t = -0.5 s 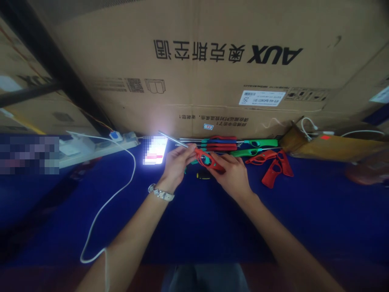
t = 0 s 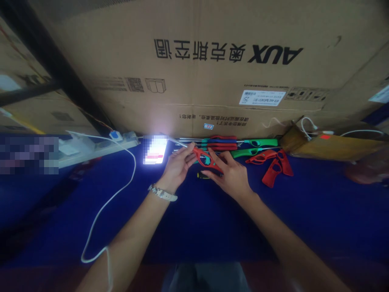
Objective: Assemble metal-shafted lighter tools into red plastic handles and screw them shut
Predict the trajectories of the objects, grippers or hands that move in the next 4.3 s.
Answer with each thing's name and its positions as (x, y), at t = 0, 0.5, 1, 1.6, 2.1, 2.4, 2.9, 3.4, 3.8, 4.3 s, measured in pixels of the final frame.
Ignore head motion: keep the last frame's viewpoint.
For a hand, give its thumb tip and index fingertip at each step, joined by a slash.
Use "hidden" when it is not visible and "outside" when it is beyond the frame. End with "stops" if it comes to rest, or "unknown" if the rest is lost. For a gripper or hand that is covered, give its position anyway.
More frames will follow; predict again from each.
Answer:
red lighter with metal shaft: (202, 155) (202, 155) (206, 155) (205, 156) (195, 150) (199, 151) (196, 158) (197, 157) (205, 161) (205, 162)
left hand: (196, 144)/(194, 145) (195, 143)/(195, 144) (203, 148)/(201, 145) (206, 151)/(206, 145) (200, 147)/(200, 146) (206, 147)/(207, 149) (204, 146)/(206, 149) (209, 157)/(204, 159) (210, 173)/(206, 170) (215, 166)/(202, 172)
right hand: (205, 169)/(208, 150) (206, 167)/(206, 152) (210, 166)/(210, 152) (211, 169)/(208, 161) (210, 172)/(209, 174) (210, 167)/(205, 174) (209, 164)/(202, 181) (213, 167)/(210, 159) (212, 142)/(208, 149) (212, 143)/(209, 149)

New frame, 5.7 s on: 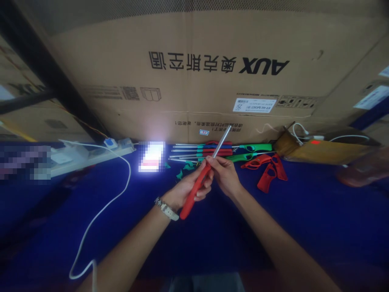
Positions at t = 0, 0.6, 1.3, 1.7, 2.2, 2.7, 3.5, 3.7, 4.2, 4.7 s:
red lighter with metal shaft: (202, 174) (198, 166) (186, 168) (176, 185) (185, 185) (190, 181) (183, 179) (183, 179) (184, 180) (184, 185)
black and yellow screwdriver: hidden hidden (207, 170) (206, 167) (226, 148) (233, 160) (234, 163) (233, 165) stops
left hand: (209, 160)/(212, 177) (200, 154)/(205, 158) (183, 158)/(182, 168) (175, 177)/(173, 190) (185, 181)/(186, 187) (190, 178)/(192, 183) (182, 176)/(185, 180) (180, 176)/(185, 181) (184, 174)/(184, 184) (202, 187)/(198, 187)
right hand: (208, 157)/(205, 162) (200, 167)/(209, 178) (211, 172)/(209, 165) (207, 171)/(209, 165) (221, 144)/(226, 141) (225, 162)/(232, 155) (225, 161)/(235, 158) (224, 163)/(233, 159) (221, 166)/(230, 162) (221, 165)/(231, 162)

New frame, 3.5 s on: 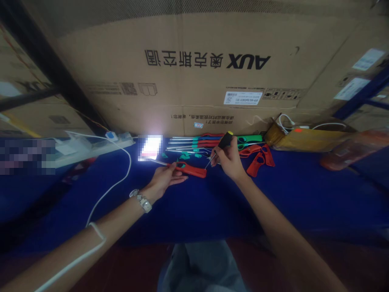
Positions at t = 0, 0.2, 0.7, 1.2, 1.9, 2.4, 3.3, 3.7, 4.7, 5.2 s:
red lighter with metal shaft: (179, 166) (179, 166) (179, 167) (179, 170) (174, 172) (173, 172) (172, 172) (172, 172) (173, 172) (173, 166)
black and yellow screwdriver: (221, 146) (221, 148) (219, 149) (219, 148) (224, 149) (219, 149) (206, 148) (212, 146) (211, 146) (210, 143)
left hand: (178, 163)/(180, 167) (177, 164)/(180, 168) (179, 162)/(180, 170) (196, 171)/(192, 172) (206, 175)/(208, 173) (205, 174)/(206, 169) (205, 174)/(206, 168) (206, 174)/(206, 170) (206, 174)/(206, 170) (204, 165)/(204, 162)
right hand: (214, 146)/(224, 144) (213, 147)/(223, 145) (211, 151)/(220, 148) (211, 150)/(221, 148) (217, 148)/(226, 148) (212, 152)/(219, 147) (201, 159)/(208, 155) (206, 151)/(204, 147) (199, 150)/(206, 146) (202, 145)/(204, 143)

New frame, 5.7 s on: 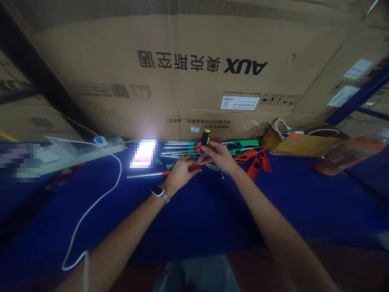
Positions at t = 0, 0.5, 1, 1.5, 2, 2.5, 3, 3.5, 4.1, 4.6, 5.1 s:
black and yellow screwdriver: (205, 144) (205, 145) (201, 146) (202, 145) (202, 144) (202, 145) (203, 145) (206, 146) (205, 145) (207, 146) (207, 164)
left hand: (201, 169)/(201, 166) (201, 170)/(201, 166) (200, 169)/(200, 168) (200, 170)/(200, 168) (201, 170)/(200, 167) (201, 169)/(201, 167) (201, 170)/(201, 167) (201, 171)/(201, 168) (201, 170)/(201, 166) (200, 171)/(200, 167) (184, 179)/(182, 169)
right hand: (200, 147)/(199, 146) (200, 149)/(199, 146) (197, 151)/(199, 148) (198, 150)/(198, 148) (199, 149)/(199, 147) (196, 150)/(199, 150) (197, 150)/(199, 148) (197, 149)/(202, 146) (196, 148)/(204, 146) (196, 147)/(209, 152) (203, 163)/(209, 168)

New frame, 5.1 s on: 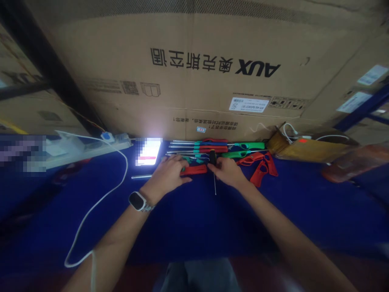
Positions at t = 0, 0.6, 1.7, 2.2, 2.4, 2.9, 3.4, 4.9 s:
red lighter with metal shaft: (182, 171) (180, 172) (194, 151) (196, 153) (195, 153) (195, 154) (195, 154) (189, 159)
black and yellow screwdriver: (213, 165) (214, 166) hidden hidden hidden hidden hidden (206, 169)
left hand: (190, 179)/(189, 169) (177, 174)/(185, 171) (186, 153)/(178, 135) (201, 160)/(199, 151) (201, 160)/(197, 152) (199, 160)/(198, 152) (200, 160)/(198, 152) (194, 154)/(198, 157)
right hand: (210, 164)/(215, 169) (210, 165)/(214, 171) (201, 163)/(199, 153) (201, 167)/(198, 151) (200, 168)/(197, 151) (200, 168)/(197, 151) (200, 168)/(197, 150) (189, 179)/(190, 157)

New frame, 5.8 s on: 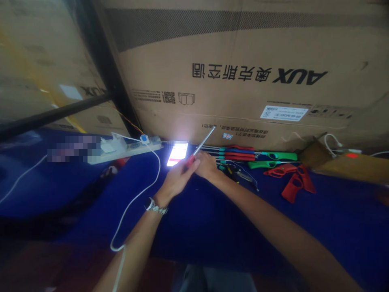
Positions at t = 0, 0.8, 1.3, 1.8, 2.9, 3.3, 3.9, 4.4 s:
red lighter with metal shaft: (189, 162) (217, 167) (211, 170) (212, 173) (210, 172) (216, 169) (220, 172) (219, 171)
small green plastic collar: hidden hidden (254, 154) (250, 156) (247, 156) (227, 165) stops
left hand: (199, 163)/(193, 170) (218, 168)/(218, 170) (214, 170)/(211, 173) (216, 174)/(213, 178) (217, 172)/(212, 177) (223, 171)/(221, 167) (224, 178)/(216, 151) (223, 177)/(224, 154)
right hand: (191, 163)/(193, 162) (245, 154)/(246, 159) (258, 151)/(258, 155) (251, 155)/(250, 155) (250, 151)/(248, 147) (229, 161)/(230, 155) (220, 164)/(223, 169) (218, 164)/(216, 163)

